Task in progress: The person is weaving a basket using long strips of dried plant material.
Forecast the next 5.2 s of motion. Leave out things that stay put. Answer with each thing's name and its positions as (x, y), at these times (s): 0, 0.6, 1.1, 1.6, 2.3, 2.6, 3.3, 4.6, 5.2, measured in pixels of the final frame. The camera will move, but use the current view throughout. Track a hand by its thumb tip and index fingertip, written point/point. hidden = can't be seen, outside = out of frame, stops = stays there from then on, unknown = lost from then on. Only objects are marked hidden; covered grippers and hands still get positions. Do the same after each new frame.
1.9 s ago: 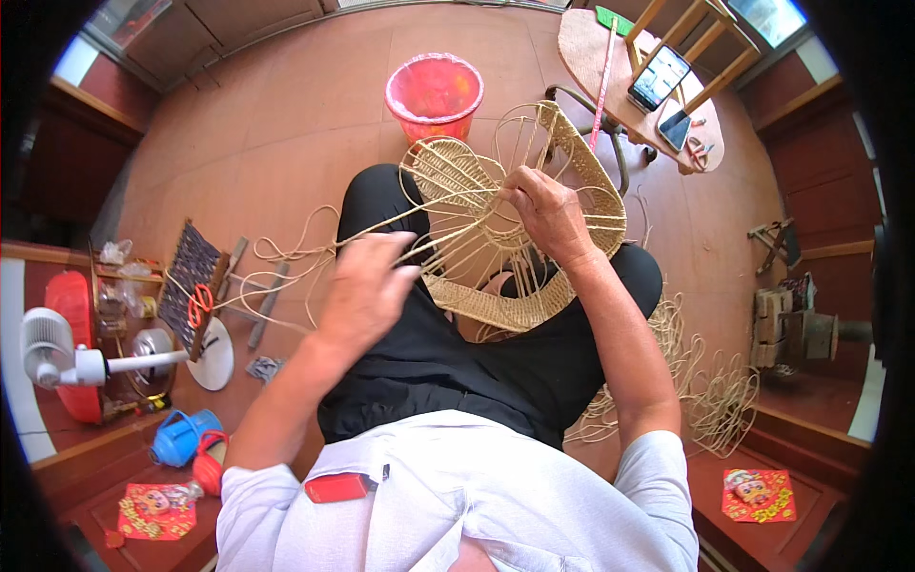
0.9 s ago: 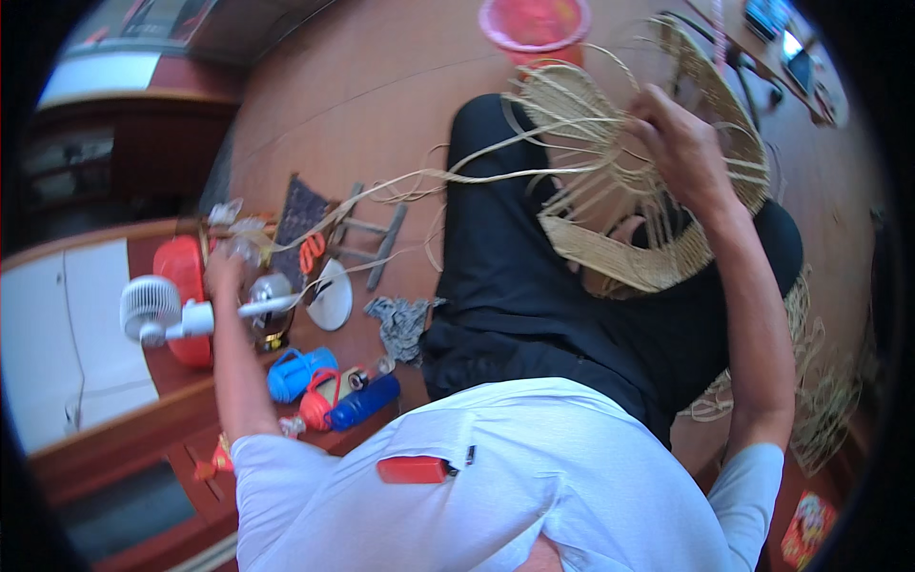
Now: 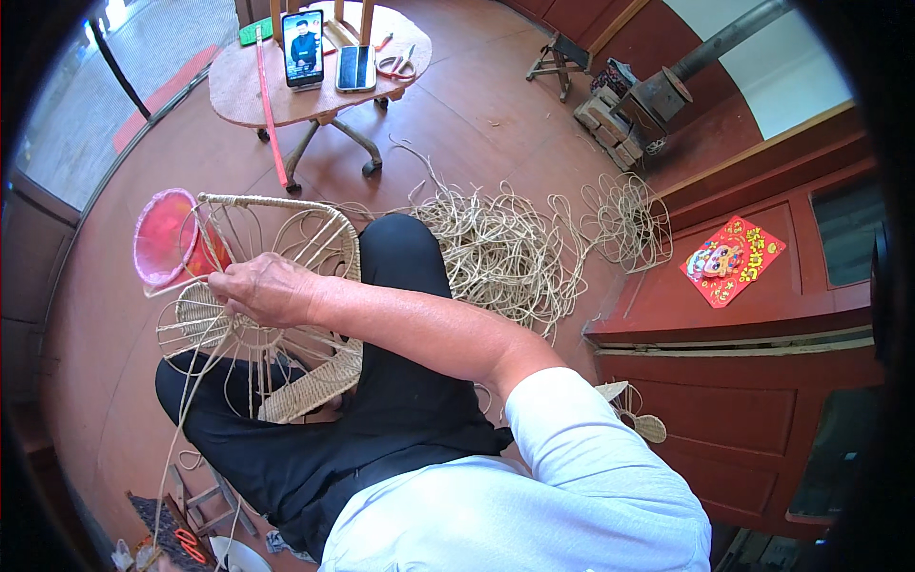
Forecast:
partly woven wire-frame basket: (265, 317) (279, 305) (270, 307) (278, 296) (287, 290) (286, 290) (286, 287) (276, 302) (263, 310)
long straw weaving cord: (180, 422) (195, 433) (215, 418) (225, 404) (229, 400) (229, 397) (234, 391) (225, 414) (218, 443)
orange-handled scissors: (189, 543) (189, 543) (189, 543) (194, 531) (219, 545) (307, 499) (295, 493) stops
folding wooden stool with dark woven seat: (179, 526) (179, 526) (179, 526) (179, 526) (179, 526) (179, 526) (179, 526) (113, 494) (134, 353)
left hand: (160, 531)/(165, 525) (250, 442)/(229, 432) (348, 527)/(348, 531) (193, 532)/(196, 539) (243, 539)/(243, 542) (337, 493)/(341, 498) (301, 480)/(303, 482) (137, 527)/(131, 521) (143, 376)/(144, 373)
right hand: (229, 314)/(228, 298) (256, 271)/(255, 258) (250, 271)/(251, 256) (262, 261)/(264, 252) (268, 253)/(272, 244) (264, 254)/(266, 245) (264, 250)/(271, 244) (258, 271)/(260, 262) (263, 299)/(262, 285)

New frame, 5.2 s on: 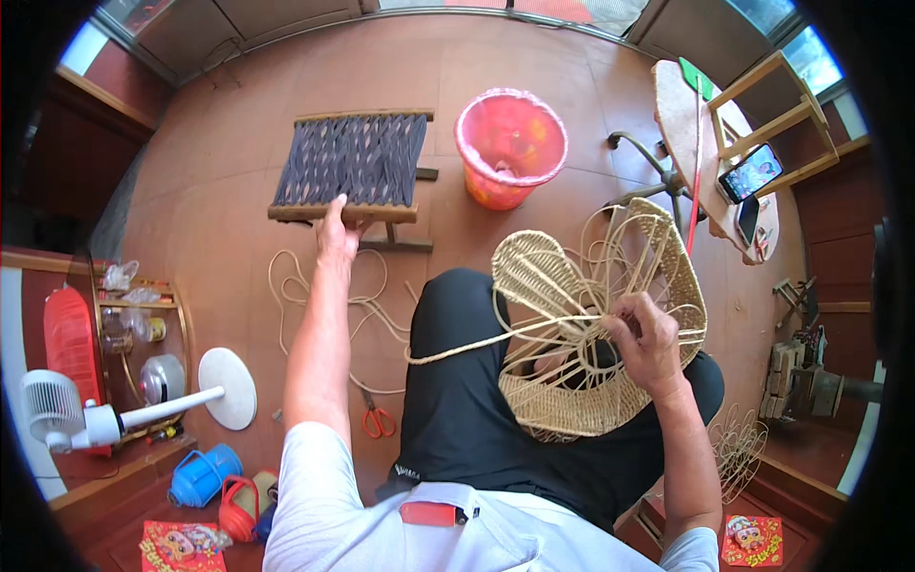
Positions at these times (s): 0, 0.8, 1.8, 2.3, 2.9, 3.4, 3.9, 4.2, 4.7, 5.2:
long straw weaving cord: (412, 359) (404, 362) (425, 363) (568, 266) (560, 244) (352, 354) (350, 352) (349, 352) (350, 362) (349, 373)
folding wooden stool with dark woven seat: (355, 169) (370, 98) (409, 93) stops
left hand: (341, 194)/(342, 191) (345, 110)/(340, 113) (539, 353)/(542, 320) (568, 241)/(555, 233) (543, 236)/(545, 221) (564, 309)/(549, 251) (571, 303)/(545, 246) (570, 294)/(536, 239) (574, 302)/(582, 256) (601, 289)/(643, 264)
right hand: (607, 320)/(620, 312) (594, 321)/(604, 310) (599, 320)/(613, 312) (603, 316)/(613, 305) (601, 309)/(601, 303) (590, 308)/(588, 299) (591, 304)/(586, 296) (589, 304)/(586, 296) (590, 305)/(589, 297) (616, 303)/(623, 298)

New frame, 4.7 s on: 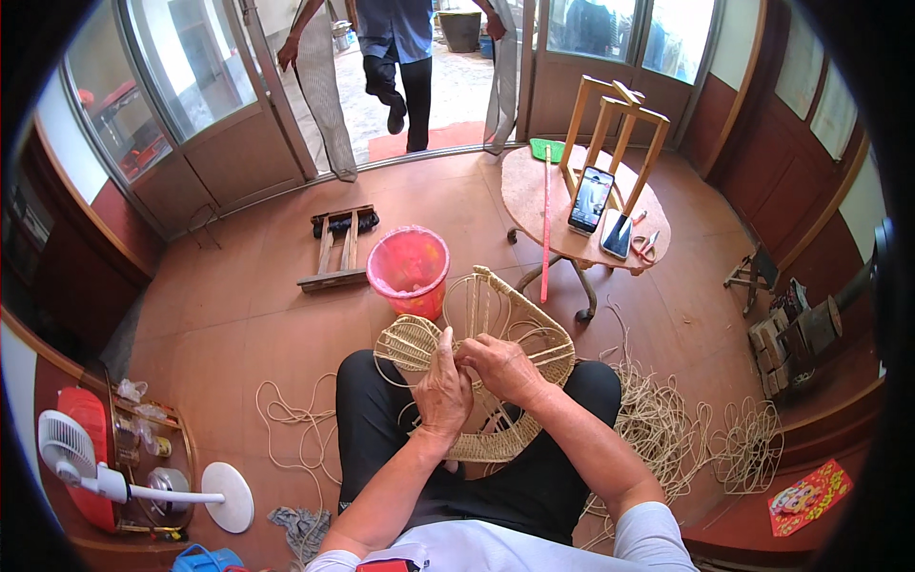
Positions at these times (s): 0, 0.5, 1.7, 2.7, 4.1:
partly woven wire-frame basket: (479, 372) (463, 373) (471, 399) (472, 394) (479, 394)
long straw weaving cord: (297, 422) (290, 417) (478, 388) (480, 402) (492, 398)
left hand: (460, 365)/(444, 327) (467, 346)/(485, 315) (477, 404)/(472, 401) (503, 431)/(493, 444) (500, 428)/(500, 441)
right hand: (466, 361)/(463, 356) (479, 351)/(482, 346) (489, 374)/(496, 363) (487, 374)/(494, 361) (488, 380)/(497, 376)

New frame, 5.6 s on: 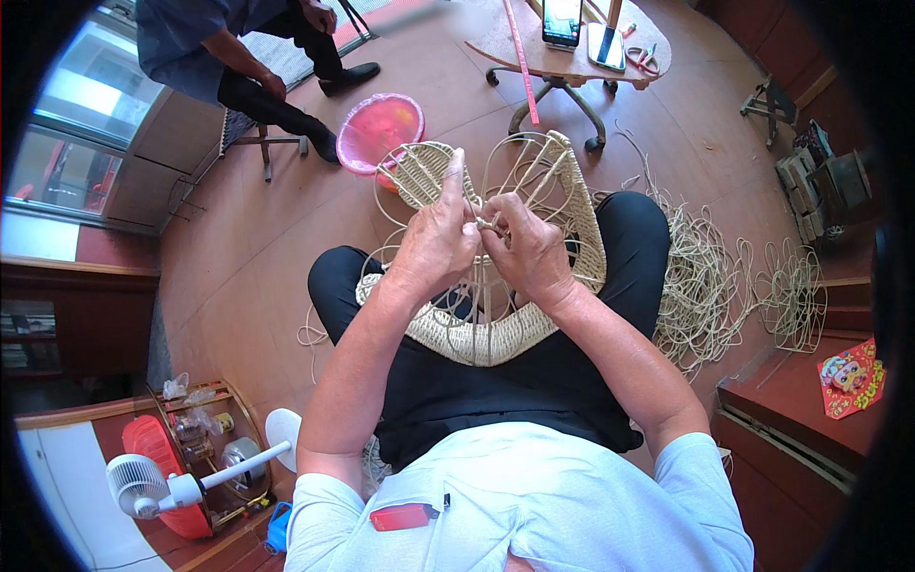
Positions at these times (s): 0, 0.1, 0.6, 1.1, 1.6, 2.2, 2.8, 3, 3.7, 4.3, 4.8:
long straw weaving cord: (479, 222) (478, 221) (293, 334) (299, 337) (290, 338) (295, 313) (295, 313) (332, 402) hidden hidden (444, 187)
left hand: (469, 223)/(453, 152) (466, 221)/(457, 151) (479, 215)/(486, 161) (481, 231)/(487, 173) (490, 229)/(492, 204) (503, 237)/(496, 227) (507, 231)/(500, 221) (502, 233)/(496, 220) (446, 232)/(450, 227) (427, 226)/(437, 218) (430, 186)/(437, 167)
right hand: (485, 228)/(493, 208) (484, 228)/(492, 208) (489, 232)/(490, 215) (496, 234)/(498, 212) (501, 234)/(498, 212) (494, 235)/(496, 216) (493, 238)/(496, 209) (490, 236)/(493, 212) (461, 239)/(463, 213) (449, 238)/(463, 214) (483, 226)/(492, 205)

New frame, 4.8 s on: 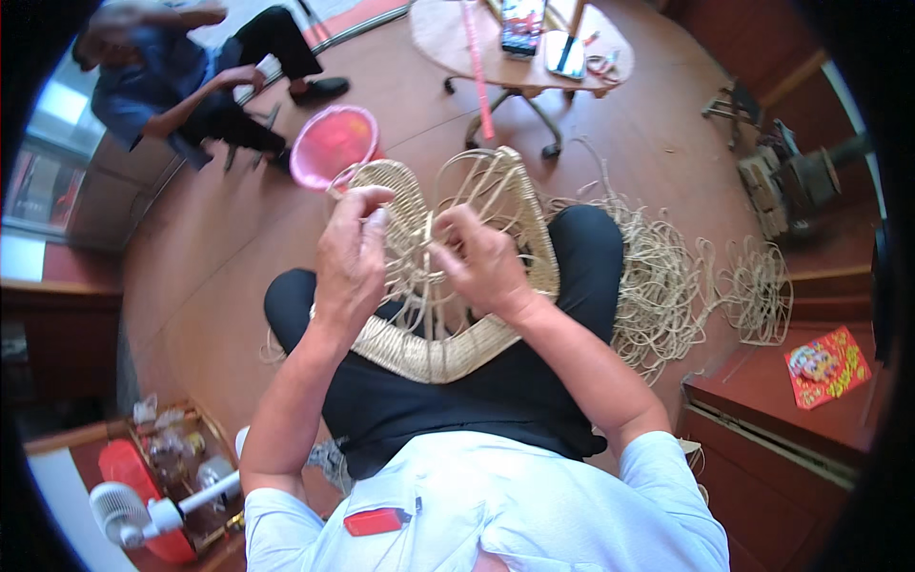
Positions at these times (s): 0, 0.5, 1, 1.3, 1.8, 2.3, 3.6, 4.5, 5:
partly woven wire-frame basket: (446, 269) (433, 276) (431, 277) stops
long straw weaving cord: (393, 212) (420, 242) (407, 262) (404, 265) (308, 280) (285, 213) (327, 177) (316, 243) (316, 202)
left hand: (379, 211)/(386, 191) (408, 239)/(406, 234) (395, 290)/(379, 298) (384, 290)/(383, 301) (281, 315)/(272, 326) (222, 215)/(217, 218) (395, 219)/(344, 172) (288, 268)/(278, 246) (359, 234)/(353, 219)
right hand: (434, 246)/(443, 225) (442, 253)/(443, 230) (443, 252)/(438, 239) (444, 251)/(439, 243) (459, 249)/(450, 231) (440, 260)/(410, 238) (435, 262)/(414, 242) (402, 255)/(418, 247) (404, 248)/(421, 237)

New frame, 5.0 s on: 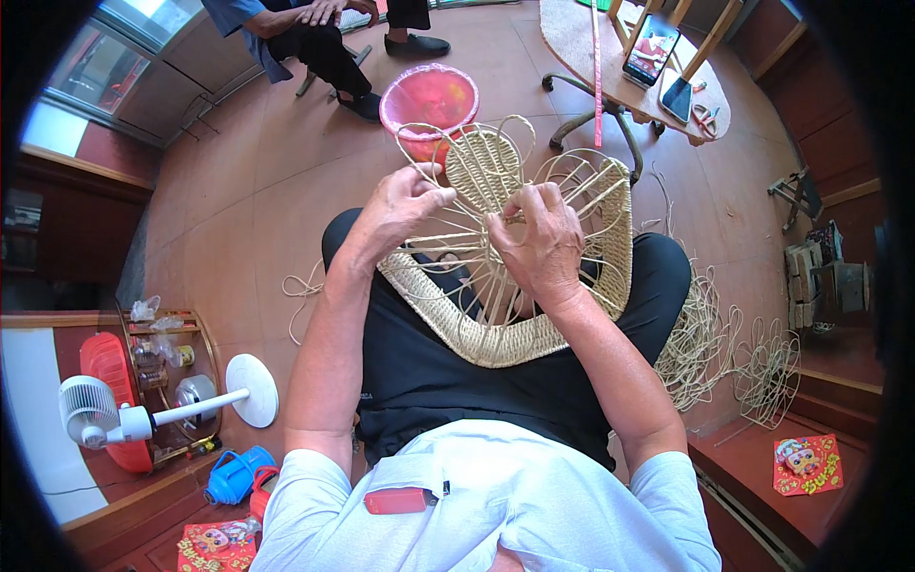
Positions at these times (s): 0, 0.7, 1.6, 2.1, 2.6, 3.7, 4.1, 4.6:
long straw weaving cord: (415, 143) (454, 236) (329, 293) (355, 280) (336, 290) (373, 323) (402, 191) (349, 244)
left hand: (452, 189)/(444, 173) (455, 247)/(462, 215) (268, 307)/(277, 303) (341, 301)/(335, 290) (419, 235)/(410, 215) (399, 214)/(399, 198) (362, 201)/(361, 208) (298, 230)/(302, 216)
right hand: (493, 218)/(515, 212) (516, 217)/(520, 208) (488, 219)/(515, 176) (510, 218)/(529, 181) (494, 217)/(514, 179) (494, 227)/(513, 186) stops

